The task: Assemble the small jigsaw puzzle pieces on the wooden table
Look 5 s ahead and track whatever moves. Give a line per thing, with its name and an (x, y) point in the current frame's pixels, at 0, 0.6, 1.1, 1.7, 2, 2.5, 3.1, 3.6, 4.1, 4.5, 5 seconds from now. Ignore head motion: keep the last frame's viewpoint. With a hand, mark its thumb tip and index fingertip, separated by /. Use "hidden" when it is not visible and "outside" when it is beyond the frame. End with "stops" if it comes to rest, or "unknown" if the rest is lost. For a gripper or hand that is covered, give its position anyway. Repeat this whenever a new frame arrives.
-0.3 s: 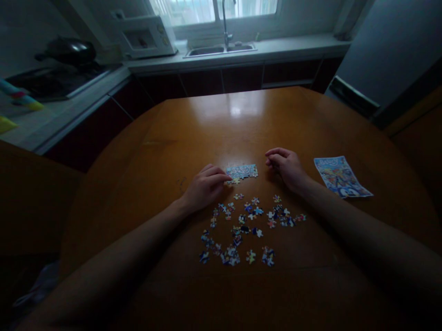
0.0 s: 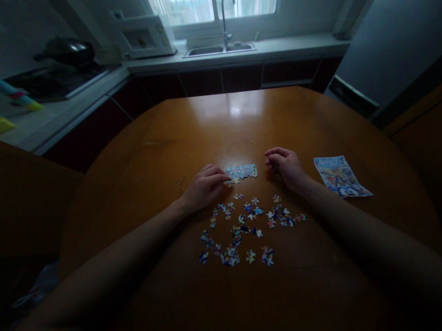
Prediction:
small pale jigsaw piece: (255, 200) (255, 200) (255, 200) (254, 201) (252, 198) (248, 193) (243, 188) (240, 187) (240, 188) (244, 181) (244, 179)
right hand: (269, 158)/(267, 156) (268, 159)/(267, 157) (268, 159)/(266, 157) (257, 201)/(255, 207) (256, 194)/(267, 198) (267, 196)/(261, 200) (256, 185)/(254, 186) (245, 191)/(246, 190) (246, 189)/(241, 187) (244, 175)/(244, 173) (245, 173)/(245, 169)

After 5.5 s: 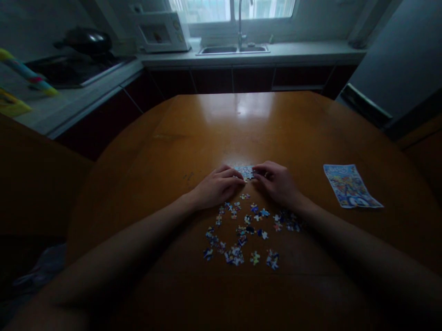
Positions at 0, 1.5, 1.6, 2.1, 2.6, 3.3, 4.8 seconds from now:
right hand: (255, 176)/(252, 172) (251, 182)/(246, 180) (250, 182)/(246, 180) (249, 182)/(246, 183) (251, 181)/(247, 181) (254, 181)/(252, 182) (258, 187)/(264, 195)

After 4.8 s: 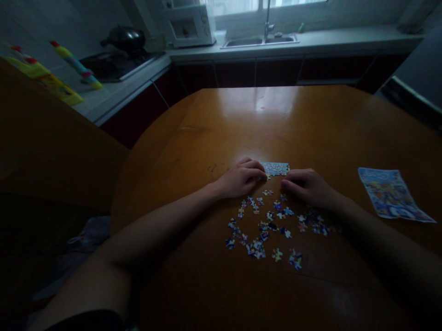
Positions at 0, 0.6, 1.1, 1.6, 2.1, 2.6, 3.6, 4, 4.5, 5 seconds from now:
blue and white jigsaw piece: (241, 213) (241, 213) (241, 216) (259, 185) (269, 174) (270, 178) (269, 180) (276, 188) (284, 197) (284, 197)
pinkish yellow jigsaw piece: (256, 210) (256, 210) (256, 210) (256, 210) (256, 210) (256, 210) (256, 210) (256, 210) (252, 213) (246, 217)
left hand: (257, 179)/(268, 181) (255, 171)/(264, 173) (250, 169)/(261, 169) (253, 168)/(261, 167) (269, 183)/(267, 173) (267, 181)/(272, 176) (268, 182)/(270, 179) (260, 168)/(264, 168) stops
right hand: (282, 184)/(287, 192) (258, 213)/(253, 214) (244, 211)/(244, 214) (260, 192)/(260, 186) (271, 179)/(272, 175) (269, 185)/(268, 171) (267, 185)/(271, 179) (259, 208)/(260, 206) (257, 219)/(251, 225) (255, 219)/(252, 227)

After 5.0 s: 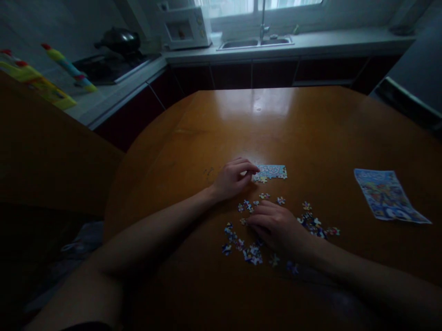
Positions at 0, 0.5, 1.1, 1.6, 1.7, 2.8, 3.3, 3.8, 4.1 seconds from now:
right hand: (252, 224)/(250, 231) (253, 220)/(251, 225) (253, 217)/(252, 222) (259, 207)/(255, 212) (260, 207)/(255, 211) (253, 223)/(251, 226) (247, 239)/(244, 243) (246, 232)/(251, 236) (247, 231)/(253, 235)

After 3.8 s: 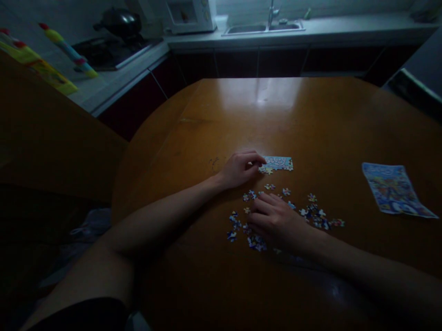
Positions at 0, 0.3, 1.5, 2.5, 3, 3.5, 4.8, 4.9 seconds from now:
left hand: (259, 164)/(265, 166) (258, 164)/(265, 166) (258, 164)/(265, 167) (253, 158)/(260, 159) (253, 158)/(259, 159) stops
right hand: (250, 220)/(254, 224) (251, 219)/(256, 223) (263, 239)/(257, 237) (265, 205)/(264, 208) (328, 144)/(323, 141) (319, 147)/(313, 145) stops

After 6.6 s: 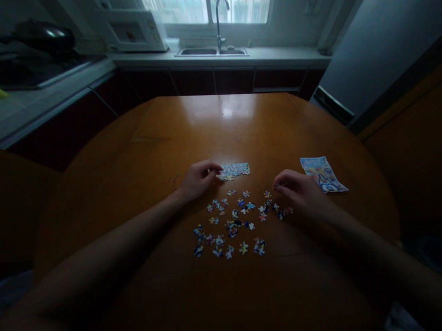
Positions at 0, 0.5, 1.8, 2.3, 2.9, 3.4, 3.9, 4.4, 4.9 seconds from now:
whitish patterned jigsaw piece: (276, 188) (248, 170) (246, 175) stops
right hand: (276, 189)/(275, 190) (250, 171)/(246, 171) (251, 178)/(248, 180) (254, 176)/(250, 179) (256, 173)/(249, 176) (255, 175)/(248, 178) stops

